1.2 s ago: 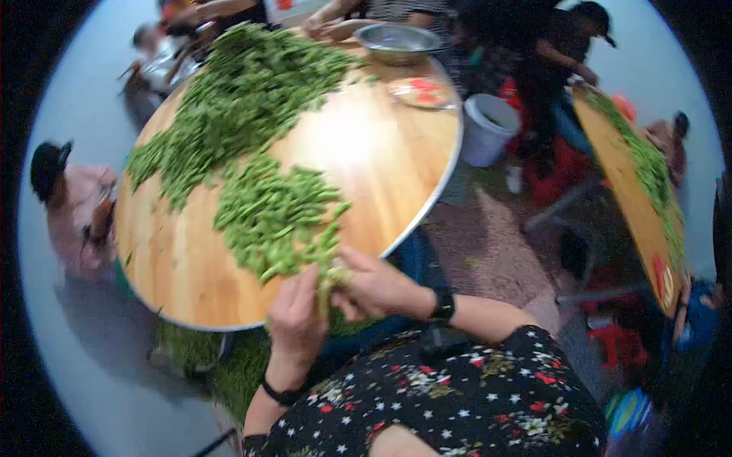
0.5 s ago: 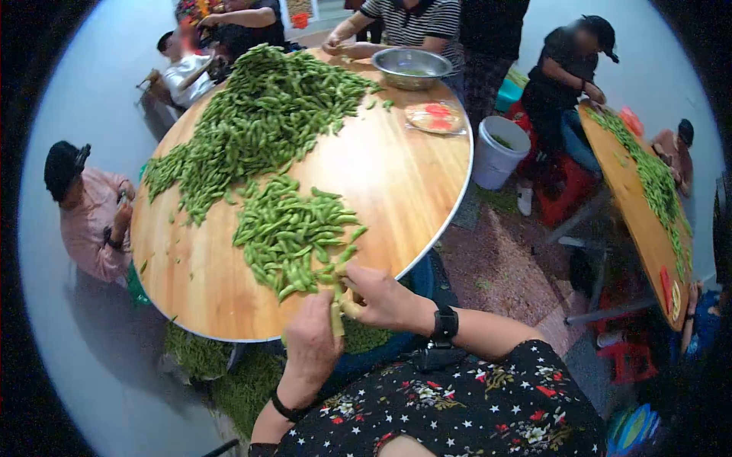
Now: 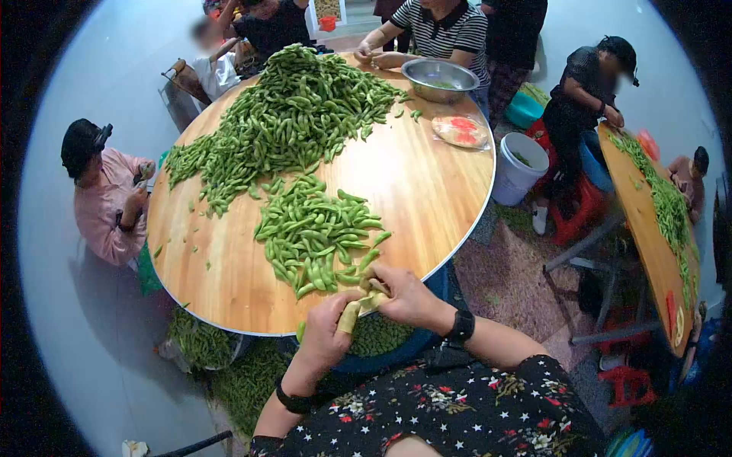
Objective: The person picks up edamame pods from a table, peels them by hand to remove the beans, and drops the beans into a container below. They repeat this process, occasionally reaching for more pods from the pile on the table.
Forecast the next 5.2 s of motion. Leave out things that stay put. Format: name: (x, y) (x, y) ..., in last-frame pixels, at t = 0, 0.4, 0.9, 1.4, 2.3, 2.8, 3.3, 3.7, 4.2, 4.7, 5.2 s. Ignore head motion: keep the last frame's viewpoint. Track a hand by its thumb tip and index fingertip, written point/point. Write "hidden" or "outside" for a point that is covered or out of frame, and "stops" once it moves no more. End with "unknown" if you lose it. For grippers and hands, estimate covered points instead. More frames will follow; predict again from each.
green edamame pod: (366, 302) (345, 286) (358, 286) (363, 297) (370, 315) (333, 361) hidden hidden hidden hidden hidden
left hand: (353, 306)/(357, 294) (344, 295)/(347, 284) (353, 304)/(353, 283) (353, 321)/(353, 319) (363, 335)/(361, 329) (322, 380)/(317, 379) (300, 355)/(284, 332) (238, 376)/(231, 368) (274, 288)/(271, 269) (288, 237)/(287, 222) (310, 262)/(317, 242)
right hand: (370, 293)/(365, 279) (373, 317)/(367, 305) (363, 288)/(361, 292) (362, 293)/(356, 294) (367, 323)/(366, 316) (371, 346)/(365, 340) (371, 345)/(369, 338) (338, 357)/(338, 353) (363, 354)/(357, 350) (396, 245)/(386, 244) (366, 246)/(353, 251)

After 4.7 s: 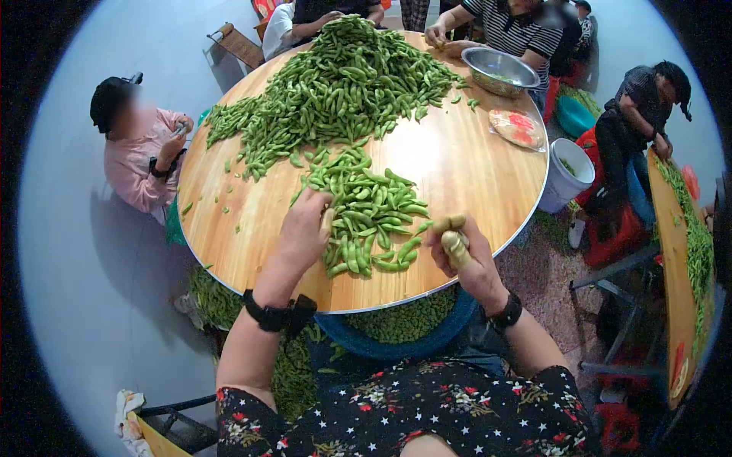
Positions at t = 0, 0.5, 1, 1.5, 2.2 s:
green edamame pod: hidden (361, 231) (384, 254) (395, 275) (381, 268)
left hand: (328, 212)/(328, 196) (349, 243)/(359, 223) (373, 267)/(382, 239) (380, 300)/(390, 269) (376, 284)/(374, 271)
right hand: (446, 240)/(434, 236) (412, 236)/(397, 238) (396, 264)/(383, 260) (392, 294)/(383, 288) (388, 275)/(379, 275)

